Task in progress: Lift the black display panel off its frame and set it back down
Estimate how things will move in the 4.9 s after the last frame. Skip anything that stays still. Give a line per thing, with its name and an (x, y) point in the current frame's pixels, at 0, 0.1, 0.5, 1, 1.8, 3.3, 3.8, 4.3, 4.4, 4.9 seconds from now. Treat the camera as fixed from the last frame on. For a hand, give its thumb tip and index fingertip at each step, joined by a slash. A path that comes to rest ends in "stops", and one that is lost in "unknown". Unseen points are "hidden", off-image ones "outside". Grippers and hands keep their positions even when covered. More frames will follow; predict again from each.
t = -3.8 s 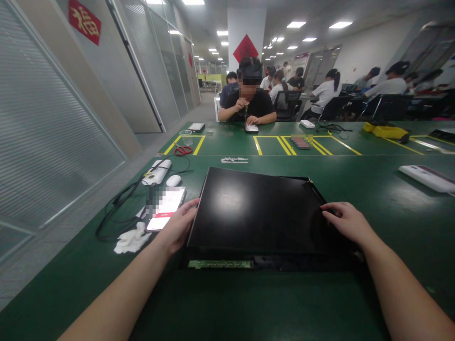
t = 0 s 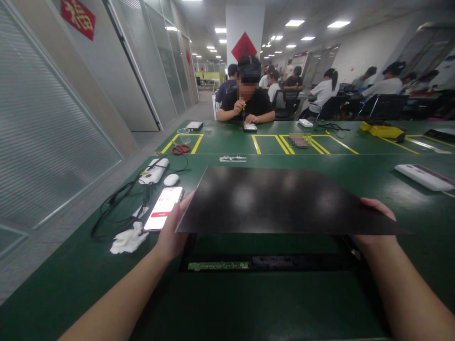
black display panel: (276, 197) (278, 197) (328, 179) (369, 186) hidden (265, 194) (250, 199) (246, 205) stops
left hand: (182, 199)/(206, 190) (183, 199)/(208, 192) (198, 209)/(213, 199) (210, 221)/(220, 206) (216, 225)/(226, 217) (176, 200)/(181, 197) (168, 202)/(177, 188) (163, 206)/(172, 190) (167, 207)/(177, 190) (168, 205)/(178, 192)
right hand: (356, 196)/(338, 201) (360, 197)/(342, 198) (383, 199)/(373, 183) (419, 212)/(427, 214) unknown

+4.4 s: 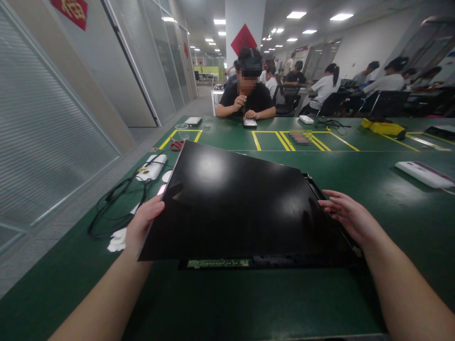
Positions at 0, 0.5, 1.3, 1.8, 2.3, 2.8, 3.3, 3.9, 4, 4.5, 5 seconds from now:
left hand: (164, 204)/(175, 187) (166, 201)/(176, 188) (176, 204)/(185, 192) (177, 201)/(187, 193) (178, 202)/(186, 196) (182, 202)/(190, 195) (184, 204)/(191, 197) (186, 203)/(191, 199) (186, 203)/(192, 200) (189, 204)/(193, 201) (189, 203)/(197, 197)
right hand: (327, 199)/(323, 193) (327, 198)/(324, 196) (328, 198)/(325, 199) (327, 198)/(324, 199) (327, 198)/(324, 200) (329, 198)/(327, 200) (330, 198)/(329, 200) (331, 198)/(332, 202) stops

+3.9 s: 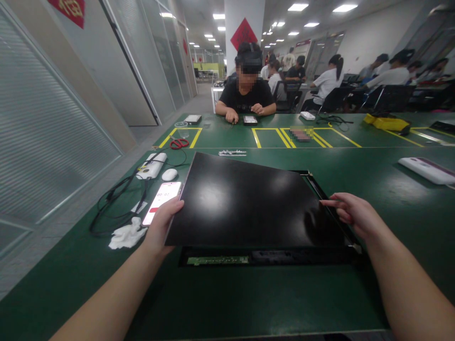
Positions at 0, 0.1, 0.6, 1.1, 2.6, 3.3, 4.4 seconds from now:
left hand: (185, 201)/(191, 197) (186, 201)/(191, 197) (188, 202)/(192, 199) (188, 201)/(196, 194) (201, 202)/(205, 195) (203, 202)/(209, 194) (203, 206)/(207, 196)
right hand: (332, 195)/(333, 198) (331, 194)/(332, 198) (332, 194)/(333, 199) (334, 194)/(335, 199) (330, 198)/(330, 204) (324, 201)/(327, 208) (324, 203)/(323, 208)

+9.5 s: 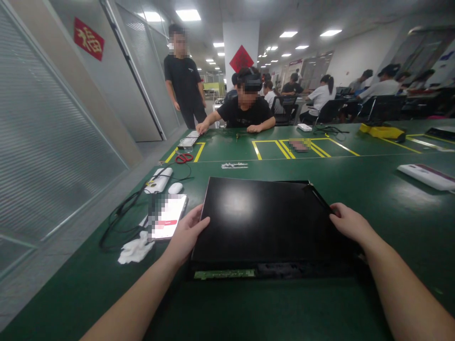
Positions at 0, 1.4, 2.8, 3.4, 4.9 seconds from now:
black display panel: (267, 217) (269, 225) (265, 213) (266, 213) (265, 208)
left hand: (211, 216)/(211, 204) (205, 225)/(206, 215) (209, 212)/(212, 207) (210, 217)/(213, 208) (209, 254)/(210, 197)
right hand: (331, 213)/(328, 209) (329, 212)/(330, 208) (330, 211)/(331, 208) (329, 212)/(330, 208) (326, 204)/(326, 206)

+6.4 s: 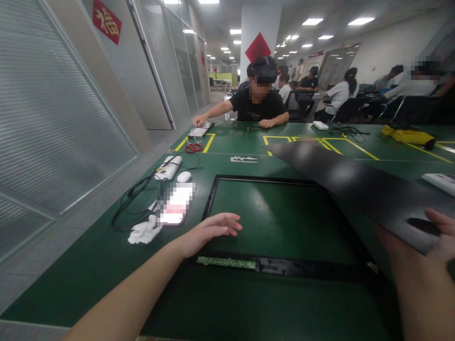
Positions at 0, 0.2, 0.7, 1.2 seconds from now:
left hand: (228, 229)/(240, 218) (231, 232)/(241, 223) (232, 239)/(242, 226) (235, 241)/(244, 228)

